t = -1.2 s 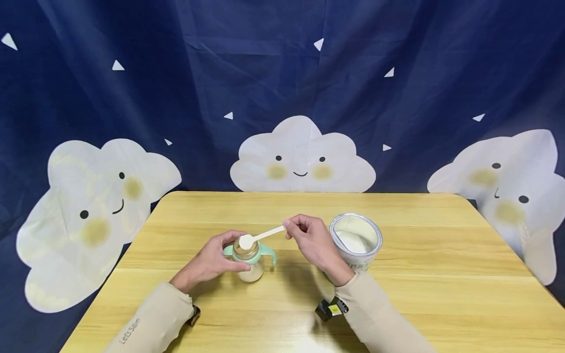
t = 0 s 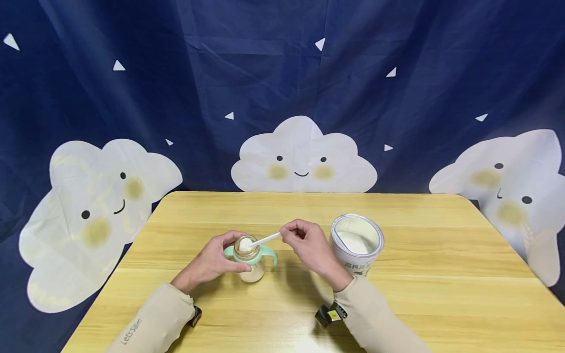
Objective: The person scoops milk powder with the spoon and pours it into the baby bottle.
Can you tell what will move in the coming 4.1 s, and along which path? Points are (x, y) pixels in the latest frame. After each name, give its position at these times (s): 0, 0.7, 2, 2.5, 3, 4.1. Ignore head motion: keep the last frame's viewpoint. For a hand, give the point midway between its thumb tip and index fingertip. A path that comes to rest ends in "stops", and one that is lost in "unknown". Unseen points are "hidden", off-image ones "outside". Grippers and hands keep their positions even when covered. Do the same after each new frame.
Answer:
white plastic measuring spoon: (263, 240) (262, 240) (263, 240) (263, 237) (275, 227) (341, 215)
left hand: (250, 255) (249, 254) (249, 254) (250, 253) (257, 240) (316, 236)
right hand: (279, 235) (279, 237) (281, 235) (282, 233) (298, 224) (367, 212)

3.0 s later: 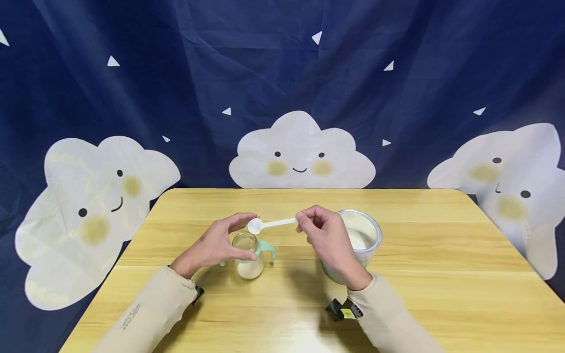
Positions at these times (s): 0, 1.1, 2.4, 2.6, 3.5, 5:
white plastic measuring spoon: (273, 224) (338, 212) (372, 225) (368, 226) (358, 229) (359, 230)
left hand: (255, 237) (313, 232) (345, 239) stops
right hand: (295, 221) (365, 208) (396, 220) (386, 224) (362, 226) (369, 223)

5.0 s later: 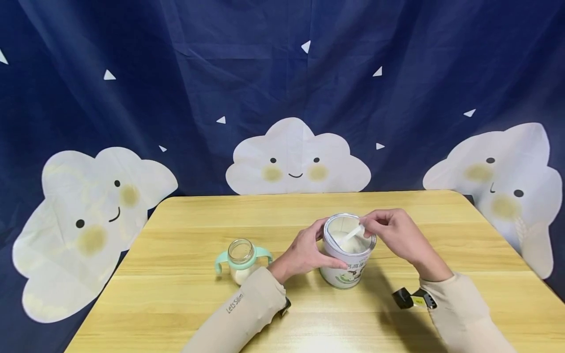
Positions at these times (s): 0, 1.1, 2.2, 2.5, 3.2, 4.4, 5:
white plastic measuring spoon: (353, 233) (357, 236) (359, 229) (361, 226) (362, 216) (342, 215) (325, 218)
left hand: (341, 242) (341, 242) (342, 242) (339, 239) (319, 232) (281, 230) (253, 232)
right hand: (362, 226) (367, 230) (380, 221) (383, 218) (385, 211) (366, 209) (348, 212)

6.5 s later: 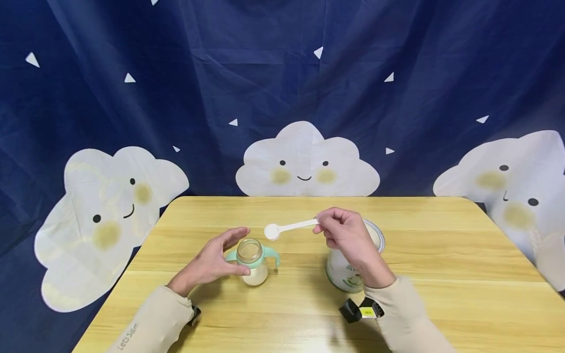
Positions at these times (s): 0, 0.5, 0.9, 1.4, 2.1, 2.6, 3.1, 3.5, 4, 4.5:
white plastic measuring spoon: (291, 227) (276, 234) (270, 236) (268, 238) (267, 242) stops
right hand: (315, 222) (300, 229) (292, 231) (287, 233) (285, 237) (281, 240) stops

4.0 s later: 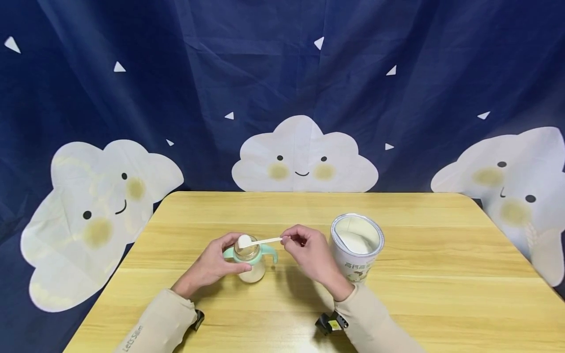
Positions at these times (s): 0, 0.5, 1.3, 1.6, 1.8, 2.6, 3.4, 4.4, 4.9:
white plastic measuring spoon: (262, 241) (263, 242) (264, 241) (266, 238) (267, 234) (288, 219) (324, 209) (363, 215) (373, 218)
left hand: (248, 254) (248, 253) (249, 253) (248, 249) (248, 245) (258, 237) (276, 237) (304, 238) (318, 242)
right hand: (281, 242) (281, 242) (282, 239) (284, 236) (287, 233) (312, 217) (350, 209) (392, 217) (401, 221)

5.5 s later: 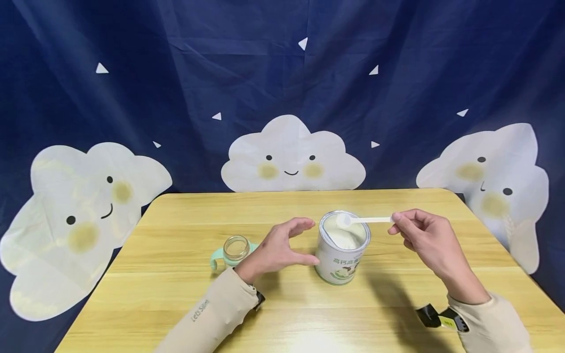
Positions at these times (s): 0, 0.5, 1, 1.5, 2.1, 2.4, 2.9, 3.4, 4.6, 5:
white plastic measuring spoon: (365, 220) (363, 223) (358, 227) (352, 230) (347, 228) (346, 229) (340, 231) (336, 238) (353, 232) (355, 227)
left hand: (315, 243) (319, 242) (326, 245) (333, 243) stops
right hand: (391, 221) (390, 222) (382, 224) (374, 227) (359, 226) (354, 228) (342, 232) (338, 238) (369, 225) (381, 219)

